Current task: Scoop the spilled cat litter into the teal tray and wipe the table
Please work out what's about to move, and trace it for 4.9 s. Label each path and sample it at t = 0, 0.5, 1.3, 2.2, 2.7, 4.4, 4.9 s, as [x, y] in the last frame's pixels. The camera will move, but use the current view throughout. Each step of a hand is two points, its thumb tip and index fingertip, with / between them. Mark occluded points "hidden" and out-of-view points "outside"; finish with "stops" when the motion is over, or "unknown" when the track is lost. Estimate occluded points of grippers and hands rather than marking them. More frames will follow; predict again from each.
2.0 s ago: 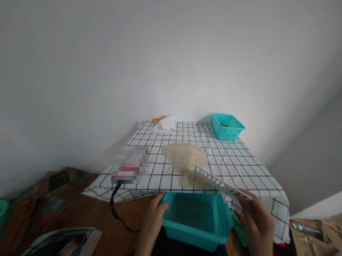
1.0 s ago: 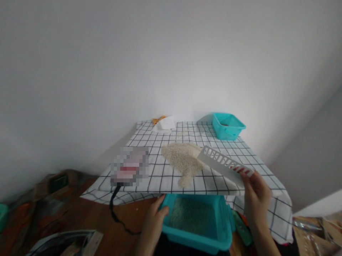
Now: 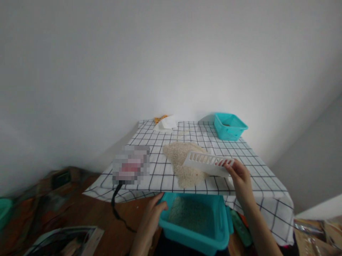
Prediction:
white slotted plastic scraper: [208, 164] [207, 178] [236, 157] [221, 188] hidden [241, 155] [220, 160]
teal tray with side latches: [194, 220] [192, 221] [187, 221] [192, 220] [195, 220] stops
left hand: [165, 204]/[169, 196] [161, 206]/[163, 196] [159, 208]/[162, 194] [163, 208]/[169, 196] [165, 210]/[173, 198] stops
right hand: [224, 164]/[221, 165] [226, 177]/[222, 179] [251, 162]/[248, 161] [240, 199]/[236, 195] unknown

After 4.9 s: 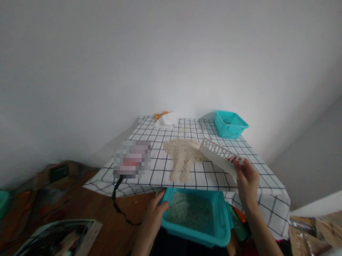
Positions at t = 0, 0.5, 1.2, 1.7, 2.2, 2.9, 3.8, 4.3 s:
white slotted plastic scraper: [221, 157] [220, 167] [246, 162] [220, 144] [215, 155] [212, 172] [219, 145] [209, 156]
teal tray with side latches: [196, 215] [196, 216] [195, 216] [193, 216] [188, 215] hidden [185, 215] [185, 214]
left hand: [167, 205]/[174, 191] [169, 203]/[176, 191] [169, 203]/[175, 191] [165, 205]/[169, 191] [158, 206]/[164, 192] unknown
right hand: [235, 162]/[232, 163] [236, 171]/[233, 169] [263, 170]/[262, 167] [231, 147]/[229, 146] [228, 158]/[226, 157] [229, 174]/[225, 173] [230, 147]/[229, 147] [223, 157]/[221, 156]

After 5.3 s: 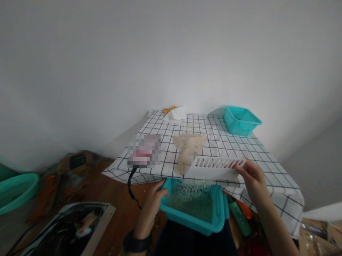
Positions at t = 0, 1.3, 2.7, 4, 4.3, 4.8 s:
white slotted plastic scraper: [215, 169] [226, 169] [218, 161] [198, 133] [188, 146] [197, 160]
pile of beige cat litter: [188, 146] [188, 146] [187, 147] [186, 151] [185, 160] [188, 147]
right hand: [234, 166]/[231, 167] [246, 169]/[243, 167] [234, 170]/[229, 166] [214, 134]/[211, 134] [203, 143]/[201, 147] [214, 153]/[212, 155]

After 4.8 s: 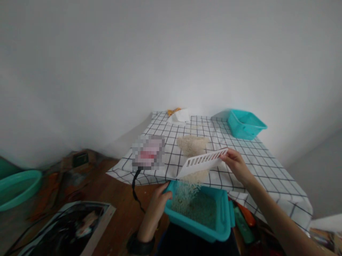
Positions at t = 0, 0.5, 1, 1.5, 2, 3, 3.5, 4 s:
white slotted plastic scraper: [202, 163] [219, 135] [197, 124] [198, 131] [202, 137] [213, 139] [240, 139] [237, 156]
teal tray with side latches: [199, 210] [198, 210] [199, 211] [198, 211] [199, 210] [197, 208] [200, 208] [206, 209]
pile of beige cat litter: [192, 149] [192, 146] [192, 146] [192, 146] [193, 150] [194, 161] stops
left hand: [171, 195]/[176, 191] [171, 195]/[177, 188] [170, 196]/[175, 185] [171, 197]/[177, 186] [172, 194]/[178, 186] [170, 195]/[172, 185] [174, 196]/[181, 187] [180, 197]/[185, 187]
right hand: [219, 156]/[217, 158] [233, 138]/[231, 136] [207, 123]/[206, 124] [210, 129]/[208, 131] [216, 136]/[212, 138] [230, 143]/[226, 142] [254, 148]/[252, 148] [253, 156]/[253, 158]

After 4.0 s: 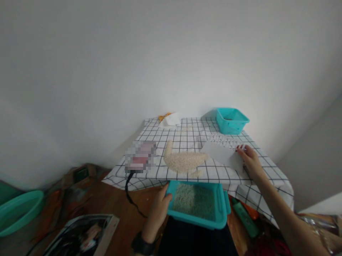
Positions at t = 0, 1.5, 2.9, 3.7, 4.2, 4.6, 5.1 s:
white slotted plastic scraper: [224, 151] [223, 151] [218, 158] [210, 149] [208, 158] [211, 170] [216, 124]
teal tray with side latches: [197, 203] [196, 206] [197, 207] [188, 205] stops
pile of beige cat litter: [183, 161] [181, 162] [180, 161] [180, 161] [180, 164] [176, 163] [176, 162]
left hand: [171, 196]/[177, 186] [169, 194]/[174, 192] [169, 195]/[172, 194] [163, 196]/[164, 195] [162, 195]/[164, 195] [162, 195]/[165, 195] [163, 196]/[167, 196]
right hand: [237, 149]/[238, 151] [237, 150]/[236, 149] [231, 153]/[231, 153] [223, 146]/[225, 148] [220, 153]/[222, 155] [225, 162]/[225, 162] [223, 125]/[225, 127]

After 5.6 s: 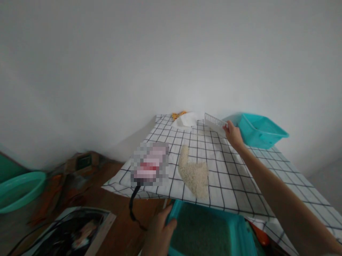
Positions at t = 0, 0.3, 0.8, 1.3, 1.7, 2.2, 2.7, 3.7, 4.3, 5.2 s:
white slotted plastic scraper: [215, 124] [210, 127] [202, 133] [197, 139] [193, 149] [200, 165] [212, 158] [239, 189] [230, 164] [225, 168]
teal tray with side latches: [207, 232] [208, 231] [207, 231] [206, 226] [197, 224] [192, 224] [192, 222] [197, 218] [197, 219] [192, 219]
pile of beige cat litter: [194, 176] [194, 176] [194, 176] [194, 175] [193, 175] [194, 182] [195, 183] [194, 186] [191, 182] [188, 182]
left hand: [171, 220]/[175, 207] [172, 220]/[180, 206] [171, 221]/[177, 207] [171, 218]/[174, 205] [163, 214]/[171, 205] [161, 213]/[171, 208] [161, 211]/[170, 207] [167, 211]/[172, 205] [164, 214]/[172, 206] [158, 213]/[168, 204]
right hand: [224, 127]/[224, 128] [219, 131]/[220, 133] [214, 136]/[217, 139] [210, 139]/[207, 142] [208, 143]/[207, 148] [219, 156]/[216, 161] [232, 156]/[226, 159] [261, 185]/[256, 190] [248, 162]/[244, 164] [242, 165]/[239, 167]

